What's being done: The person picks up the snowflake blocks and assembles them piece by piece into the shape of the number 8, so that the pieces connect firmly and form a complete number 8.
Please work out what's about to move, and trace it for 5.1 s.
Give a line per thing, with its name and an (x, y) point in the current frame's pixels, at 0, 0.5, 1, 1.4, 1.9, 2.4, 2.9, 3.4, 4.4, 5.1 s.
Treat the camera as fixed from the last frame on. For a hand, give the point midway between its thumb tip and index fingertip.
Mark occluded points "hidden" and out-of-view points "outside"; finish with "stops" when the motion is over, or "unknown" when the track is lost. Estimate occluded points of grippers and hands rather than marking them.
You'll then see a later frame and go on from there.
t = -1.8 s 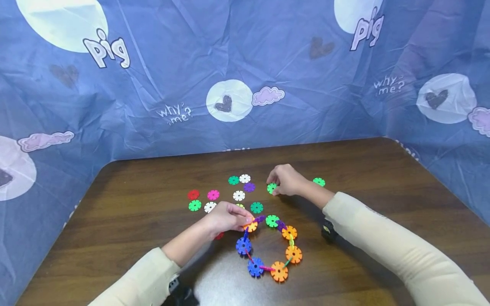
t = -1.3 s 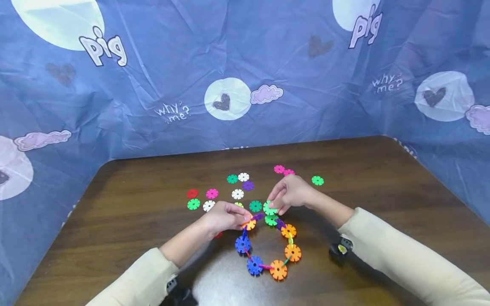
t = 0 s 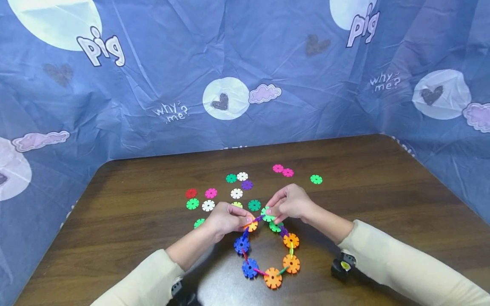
light green snowflake block: (268, 213) (264, 208) (262, 209) (259, 213) (258, 214) (259, 214) (259, 214) (256, 213) (252, 213) (250, 212)
pink snowflake block: (288, 172) (288, 172) (288, 172) (288, 172) (287, 173) (288, 178) (285, 179) (271, 196) (260, 208) (258, 209)
left hand: (251, 215) (248, 212) (258, 203) (255, 207) (254, 208) (255, 208) (255, 207) (253, 207) (247, 208) (245, 207)
right hand: (265, 207) (261, 201) (261, 201) (266, 195) (281, 167) (284, 175) (281, 179) (267, 195) (257, 209) (262, 209)

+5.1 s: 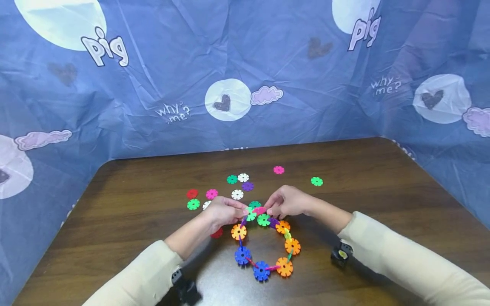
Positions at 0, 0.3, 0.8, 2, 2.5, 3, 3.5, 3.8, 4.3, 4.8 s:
multicolored snowflake block assembly: (266, 243) (265, 244) (265, 244) (264, 245) (258, 246) (237, 209) (229, 208) (225, 214) (205, 211) (194, 216)
light green snowflake block: (250, 213) (249, 214) (247, 214) (250, 215) (249, 215) (253, 184) (246, 184) (243, 192) (222, 189) (213, 195)
pink snowflake block: (260, 210) (258, 210) (257, 211) (259, 213) (258, 215) (258, 193) (252, 194) (248, 202) (227, 199) (216, 203)
left hand: (246, 208) (245, 208) (244, 209) (247, 209) (245, 204) (239, 180) (249, 200) (246, 206) (226, 203) (216, 208)
right hand: (263, 210) (263, 214) (268, 208) (266, 208) (266, 213) (264, 200) (256, 203) (252, 210) (291, 177) (310, 182)

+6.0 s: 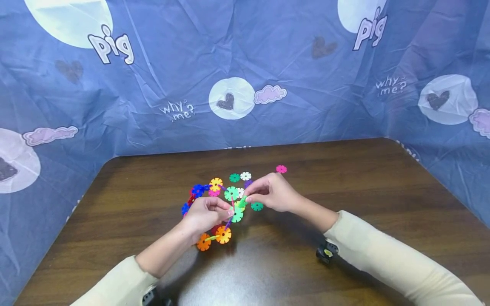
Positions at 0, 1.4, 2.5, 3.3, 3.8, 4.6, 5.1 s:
multicolored snowflake block assembly: (212, 212) (214, 215) (204, 209) (205, 212) (208, 212) (207, 209) (224, 232)
light green snowflake block: (231, 194) (234, 196) (221, 188) (225, 193) (230, 195) (223, 185) (229, 201)
pink snowflake block: (233, 203) (235, 205) (224, 199) (227, 203) (231, 205) (227, 195) (236, 206)
light green snowflake block: (242, 204) (241, 207) (232, 198) (234, 203) (239, 208) (235, 196) (242, 203)
dark green snowflake block: (257, 206) (257, 206) (256, 207) (245, 195) (246, 199) (239, 185) (241, 192)
left hand: (231, 209) (232, 210) (223, 204) (225, 208) (228, 210) (227, 201) (226, 204)
right hand: (242, 198) (241, 202) (253, 204) (243, 190) (243, 194) (238, 182) (243, 188)

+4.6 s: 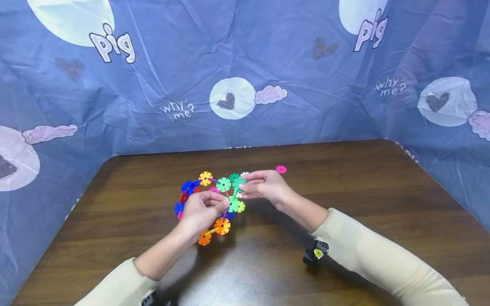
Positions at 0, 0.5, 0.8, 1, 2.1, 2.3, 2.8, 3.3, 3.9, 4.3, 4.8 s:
multicolored snowflake block assembly: (207, 208) (224, 232) (228, 247) (236, 248) (227, 250) (227, 250) (226, 251) (224, 248) (222, 249) (225, 250) (221, 249)
light green snowflake block: (224, 184) (229, 200) (229, 214) (231, 214) (224, 218) (224, 218) (224, 219) (223, 217) stops
pink snowflake block: (227, 195) (236, 206) (239, 218) (242, 216) (235, 220) (234, 221) (234, 222) (233, 219) stops
light green snowflake block: (236, 196) (243, 203) (246, 213) (248, 209) (242, 215) (241, 215) (241, 217) (239, 214) stops
dark green snowflake block: (240, 184) (242, 192) (242, 203) (242, 200) (238, 206) stops
pink snowflake block: (281, 169) (281, 169) (281, 169) (281, 169) (281, 170) (280, 169) (271, 177) (245, 193) (241, 195) stops
right hand: (238, 182) (243, 188) (242, 197) (242, 195) (272, 165) (275, 167) (266, 176) (243, 189) (240, 193) stops

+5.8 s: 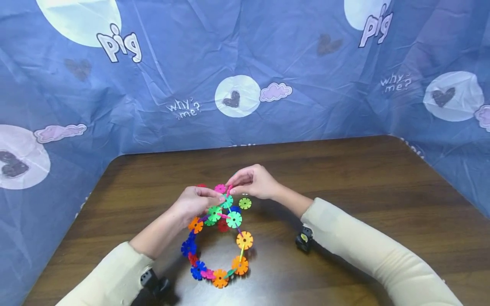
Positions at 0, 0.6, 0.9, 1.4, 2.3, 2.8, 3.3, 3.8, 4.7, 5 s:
multicolored snowflake block assembly: (217, 246) (204, 248) (203, 251) (202, 252) (198, 253) (226, 246) (234, 260) (232, 254) (213, 258) (213, 260)
light green snowflake block: (214, 213) (202, 215) (201, 219) (204, 220) (203, 220) (213, 218) (218, 232) (216, 227) (197, 231) (199, 231)
pink snowflake block: (224, 216) (212, 217) (210, 221) (213, 224) (212, 226) (224, 216) (229, 230) (226, 224) (209, 228) (210, 230)
light green snowflake block: (230, 210) (218, 211) (217, 216) (219, 219) (219, 222) (228, 208) (231, 223) (228, 216) (211, 220) (213, 222)
dark green snowflake block: (227, 201) (214, 203) (214, 207) (218, 209) (219, 212) (221, 202) (222, 216) (219, 210) (203, 215) (205, 216)
pink snowflake block: (229, 190) (217, 194) (218, 198) (222, 200) (224, 203) (221, 193) (222, 207) (220, 201) (203, 205) (205, 206)
yellow snowflake block: (245, 203) (244, 204) (247, 206) (235, 191) (232, 196) (221, 184) (221, 198) (220, 191) (204, 195) (206, 196)
left hand: (222, 196) (213, 199) (214, 202) (216, 205) (217, 205) (217, 200) (215, 200) (216, 188) (203, 193) (205, 193)
right hand: (228, 188) (239, 200) (243, 204) (234, 188) (229, 192) (225, 180) (225, 191) (222, 185) (231, 208) (231, 199)

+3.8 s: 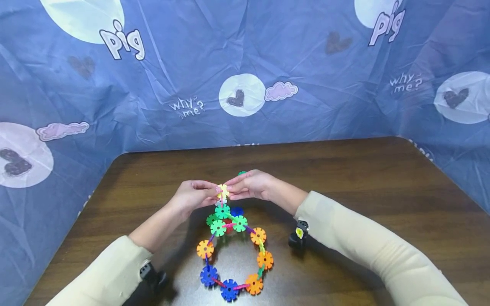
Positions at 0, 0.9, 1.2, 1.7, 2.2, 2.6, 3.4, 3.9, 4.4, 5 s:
multicolored snowflake block assembly: (234, 256) (215, 260) (215, 261) (217, 263) (216, 264) (209, 268) (201, 265) (202, 264) (202, 265) (194, 267)
light green snowflake block: (218, 228) (200, 232) (202, 232) (205, 232) (204, 233) (198, 235) (188, 236) stops
pink snowflake block: (229, 225) (211, 229) (213, 231) (216, 232) (215, 233) (210, 235) (200, 234) stops
light green snowflake block: (231, 217) (214, 221) (216, 223) (220, 224) (219, 225) (214, 227) (203, 226) stops
dark green snowflake block: (222, 211) (205, 216) (208, 217) (212, 217) (211, 218) (207, 220) (196, 219) stops
pink snowflake block: (223, 201) (205, 206) (208, 206) (213, 206) (212, 207) (208, 209) (196, 208) stops
yellow snowflake block: (223, 191) (207, 195) (209, 197) (216, 196) (214, 196) (211, 199) (197, 199) (199, 198) stops
blue snowflake block: (237, 212) (236, 213) (236, 204) (227, 189) (222, 190) (218, 192) (205, 192) (207, 191) stops
red snowflake block: (227, 224) (227, 224) (227, 224) (227, 224) (227, 224) (227, 224) (229, 226) (229, 198) (223, 187) (220, 188)
left hand: (219, 188) (206, 193) (208, 193) (214, 192) (214, 194) (210, 194) (198, 195) (200, 194) stops
right hand: (225, 186) (234, 209) (234, 200) (227, 186) (223, 188) (218, 190) (229, 221) (229, 194) (223, 181) (220, 182)

